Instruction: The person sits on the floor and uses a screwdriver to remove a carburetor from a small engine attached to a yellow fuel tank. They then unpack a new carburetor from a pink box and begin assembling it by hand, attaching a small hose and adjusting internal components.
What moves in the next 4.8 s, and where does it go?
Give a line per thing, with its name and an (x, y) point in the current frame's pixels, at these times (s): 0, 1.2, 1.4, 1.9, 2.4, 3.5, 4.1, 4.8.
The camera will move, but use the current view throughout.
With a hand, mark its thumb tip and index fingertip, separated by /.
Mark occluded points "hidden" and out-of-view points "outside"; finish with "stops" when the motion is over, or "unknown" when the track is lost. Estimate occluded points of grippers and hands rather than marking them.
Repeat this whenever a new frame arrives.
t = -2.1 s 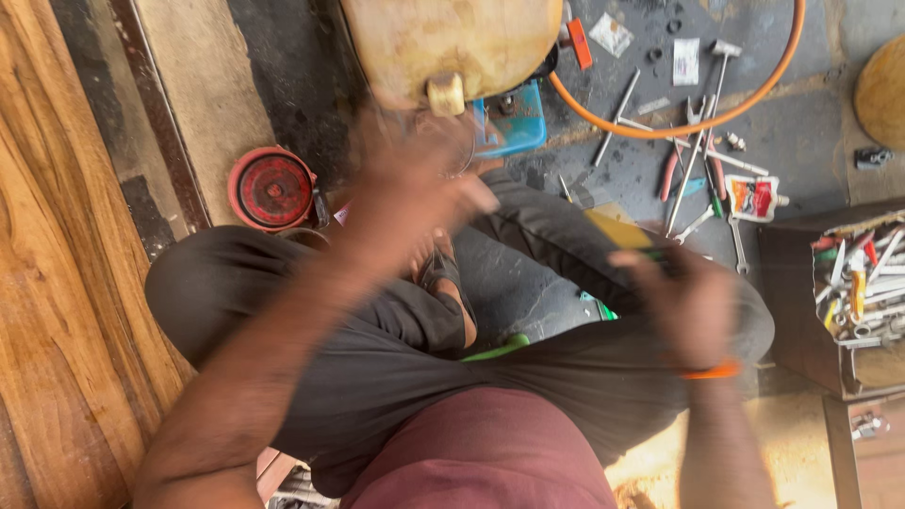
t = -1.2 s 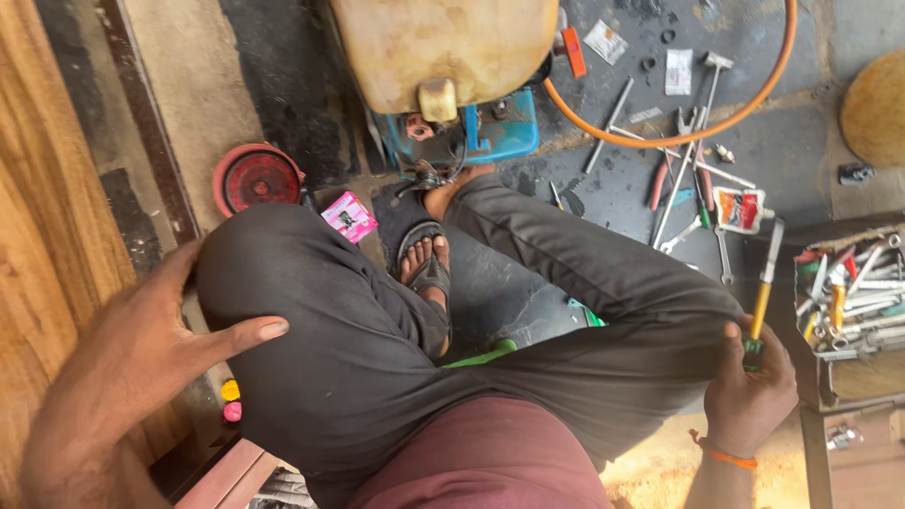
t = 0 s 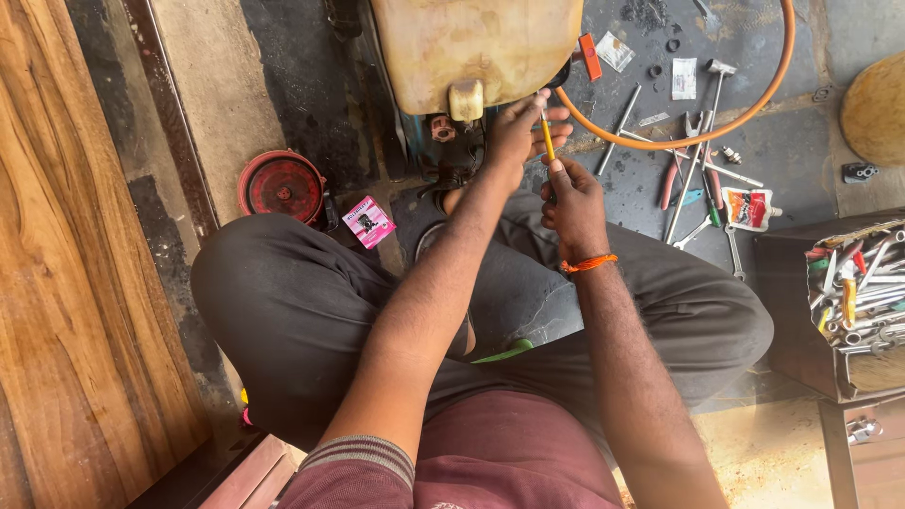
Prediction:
green-handled screwdriver with yellow shaft: (549, 146) (554, 139) (552, 127) (549, 150) (555, 140) (549, 148) (544, 148) (553, 147)
left hand: (533, 99)/(542, 94) (515, 107)/(505, 108) (539, 118)/(526, 132) (549, 107)/(559, 119) (552, 105)/(567, 115) (540, 108)/(560, 125) (541, 113)/(552, 130) (558, 120)/(565, 136)
right hand: (556, 162)/(543, 160) (539, 163)/(546, 142) (550, 155)/(552, 142) (571, 173)/(546, 179) (586, 173)/(554, 184) (569, 181)/(549, 186) (544, 182)/(561, 169) (555, 176)/(570, 153)

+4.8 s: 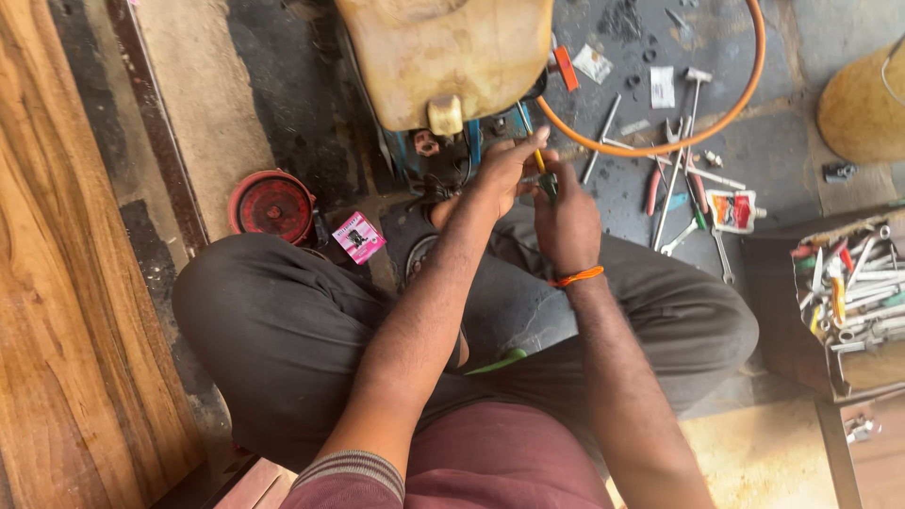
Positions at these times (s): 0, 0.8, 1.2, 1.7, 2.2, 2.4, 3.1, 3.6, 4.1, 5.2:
green-handled screwdriver with yellow shaft: (539, 160) (557, 155) (550, 144) (552, 144) (554, 151) (549, 143) (564, 148) (553, 152) stops
engine sprayer with yellow tank: (447, 65) (447, 65) (447, 65) (450, 64) (444, 58) (447, 54) (451, 55) (434, 43) stops
left hand: (543, 133)/(550, 148) (555, 133)/(566, 137) (492, 121)/(477, 133) (482, 112)/(480, 115) (478, 113)/(478, 111) (480, 111)/(486, 119) (486, 118)/(484, 123) (553, 137)/(549, 156) (558, 135)/(563, 150) (558, 132)/(568, 143)
right hand: (541, 188)/(555, 165) (557, 177)/(560, 164) (560, 165)/(547, 162) (559, 159)/(546, 152) (562, 161)/(546, 156) (562, 160)/(544, 154) (578, 162)/(569, 156) (556, 170)/(575, 153) (549, 181)/(562, 180) (560, 195)/(582, 178)

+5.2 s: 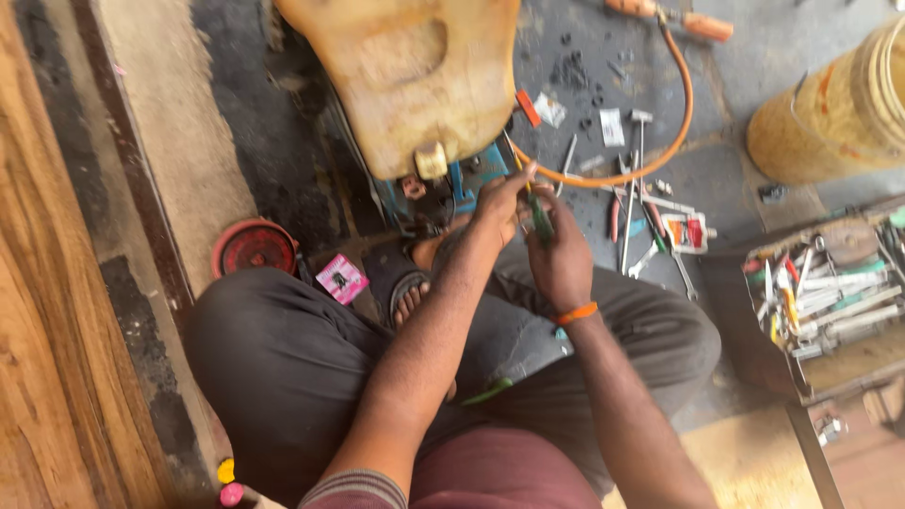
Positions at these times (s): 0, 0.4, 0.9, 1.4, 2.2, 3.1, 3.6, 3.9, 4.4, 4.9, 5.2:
green-handled screwdriver with yellow shaft: (529, 189) (534, 188) (535, 186) (535, 189) (537, 207) (528, 190) (533, 192) (531, 189) (528, 189) (517, 196) (514, 193)
left hand: (530, 165)/(540, 174) (531, 166)/(542, 178) (526, 163)/(543, 173) (534, 172)/(541, 187) (529, 171)/(540, 179) (520, 164)/(525, 178) (522, 166)/(534, 174) (524, 161)/(534, 170) (511, 165)/(532, 169) (505, 163)/(522, 165) (507, 161)/(515, 174)
right hand: (538, 222)/(557, 205) (541, 223)/(555, 206) (558, 217)/(543, 224) (542, 227)/(549, 207) (545, 228)/(545, 222) (538, 216)/(534, 213) (552, 215)/(542, 218) (540, 221)/(544, 213) (551, 209)/(535, 206) (537, 211)/(524, 211) (514, 218)/(525, 196)

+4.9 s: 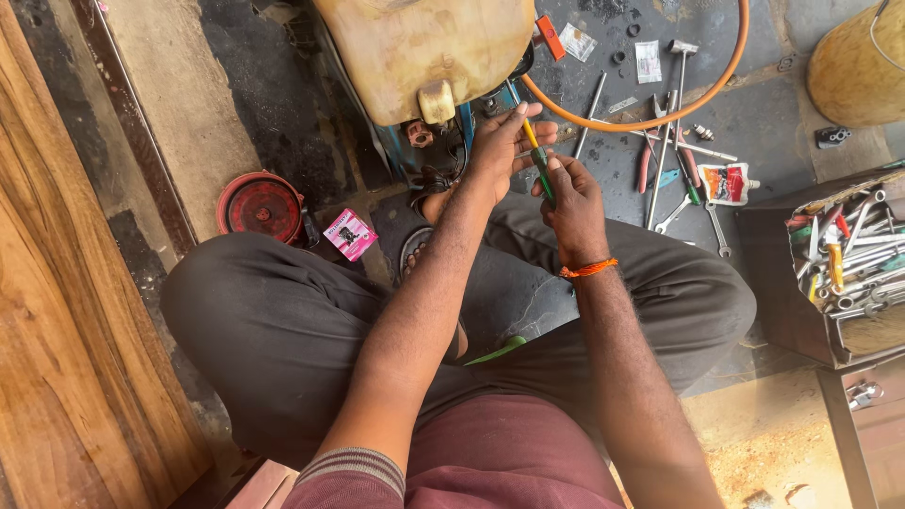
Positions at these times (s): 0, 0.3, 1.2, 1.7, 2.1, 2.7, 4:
green-handled screwdriver with yellow shaft: (533, 143) (530, 139) (535, 141) (543, 136) (592, 151) (613, 178) (606, 168)
engine sprayer with yellow tank: (427, 58) (427, 58) (427, 58) (427, 58) (408, 49) (375, 59) (374, 60)
metal carburetor with red knob: hidden hidden hidden hidden hidden (445, 109) (444, 172)
black plastic air filter housing: hidden hidden hidden hidden hidden (438, 126) (437, 178)
left hand: (522, 106)/(540, 108) (524, 103)/(532, 118) (525, 111)/(534, 120) (496, 89)/(494, 97) (393, 67)/(423, 73) (324, 111)/(348, 116) (435, 154)/(446, 159)
right hand: (555, 159)/(540, 159) (529, 168)/(542, 142) (541, 166)/(554, 157) (552, 153)/(551, 148) (589, 170)/(602, 174) (611, 202)/(623, 194) (577, 202)/(582, 199)

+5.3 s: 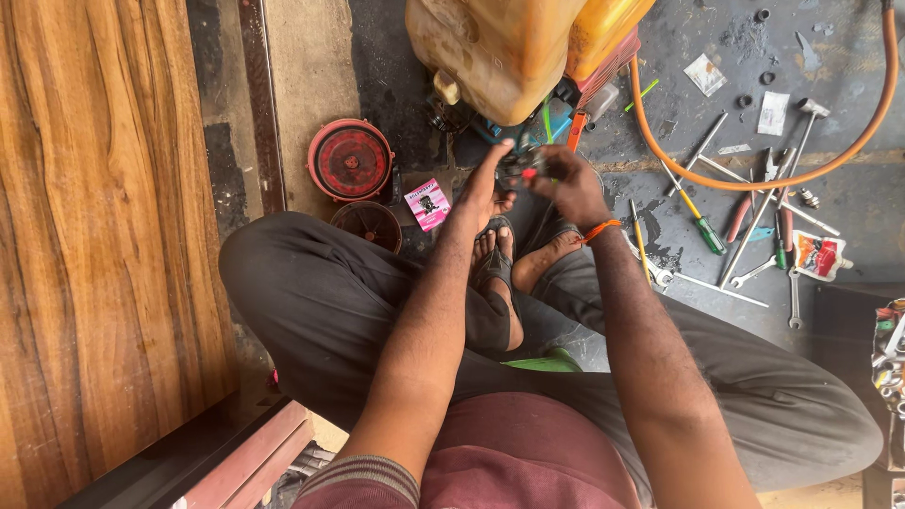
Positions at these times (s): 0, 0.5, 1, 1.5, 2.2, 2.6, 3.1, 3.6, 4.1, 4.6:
metal carburetor with red knob: (523, 168) (533, 175) (527, 187) (524, 186) (537, 166) (539, 172) (537, 171) (529, 187) stops
black plastic air filter housing: (508, 171) (477, 195) hidden hidden (460, 212) stops
left hand: (504, 144)/(513, 169) (497, 195)/(468, 202) (527, 151)/(537, 160) (528, 154)/(539, 163) (526, 145)/(538, 151) (419, 118)/(432, 129) (431, 116)/(426, 111) (420, 113)/(432, 130) (487, 153)/(481, 159) (525, 182)/(517, 183)
right hand: (536, 185)/(538, 153) (526, 200)/(541, 167) (525, 195)/(527, 169) (528, 193)/(528, 171) (525, 179)/(544, 150) (523, 181)/(550, 154) (516, 191)/(537, 160) (511, 197)/(539, 168) (514, 194)/(541, 168) (540, 191)/(542, 177)

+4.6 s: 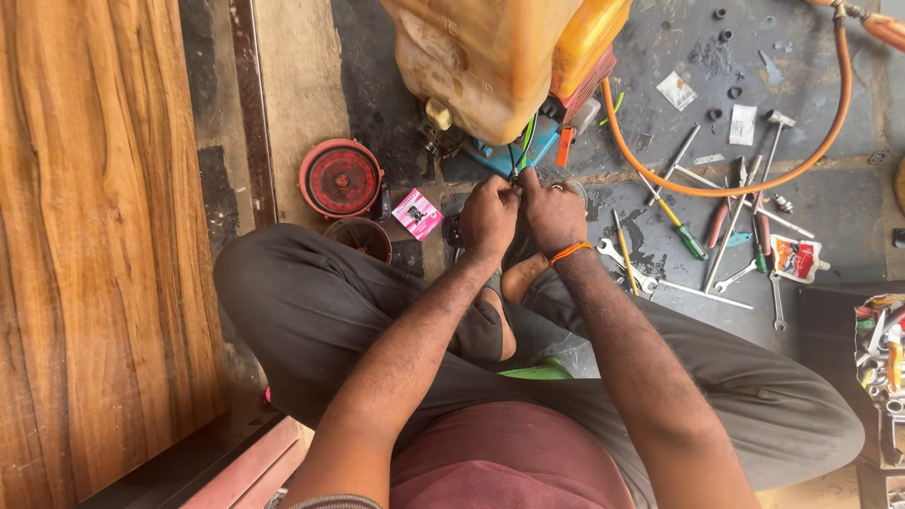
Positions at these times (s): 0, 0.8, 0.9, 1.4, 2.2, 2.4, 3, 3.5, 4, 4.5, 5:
metal carburetor with red knob: (518, 191) (537, 201) (531, 191) (516, 188) (505, 184) (502, 187) (517, 185) (510, 172) (503, 160) (497, 160) (460, 159)
thin green fuel hose: (527, 141) (537, 139) (537, 134) (543, 146) (543, 146) (543, 146) (551, 141) (552, 135) (553, 134) (544, 121) (523, 132)
left hand: (514, 190)/(507, 191) (542, 174)/(541, 182) (547, 175)/(536, 172) (518, 160)/(502, 151) (519, 179)/(511, 176) (509, 174)/(503, 165) (525, 164)/(504, 174) (513, 153)/(500, 164) (515, 133)/(498, 147) (508, 137)/(489, 148) (451, 134)/(448, 139)
right hand: (528, 198)/(530, 185) (533, 218)/(550, 178) (533, 212)/(553, 172) (531, 210)/(538, 174) (515, 206)/(519, 184) (516, 204)/(515, 178) (541, 187)/(540, 180) (583, 148)/(583, 148) (532, 175)/(531, 166) (519, 161)/(530, 160) (490, 173)/(500, 184)

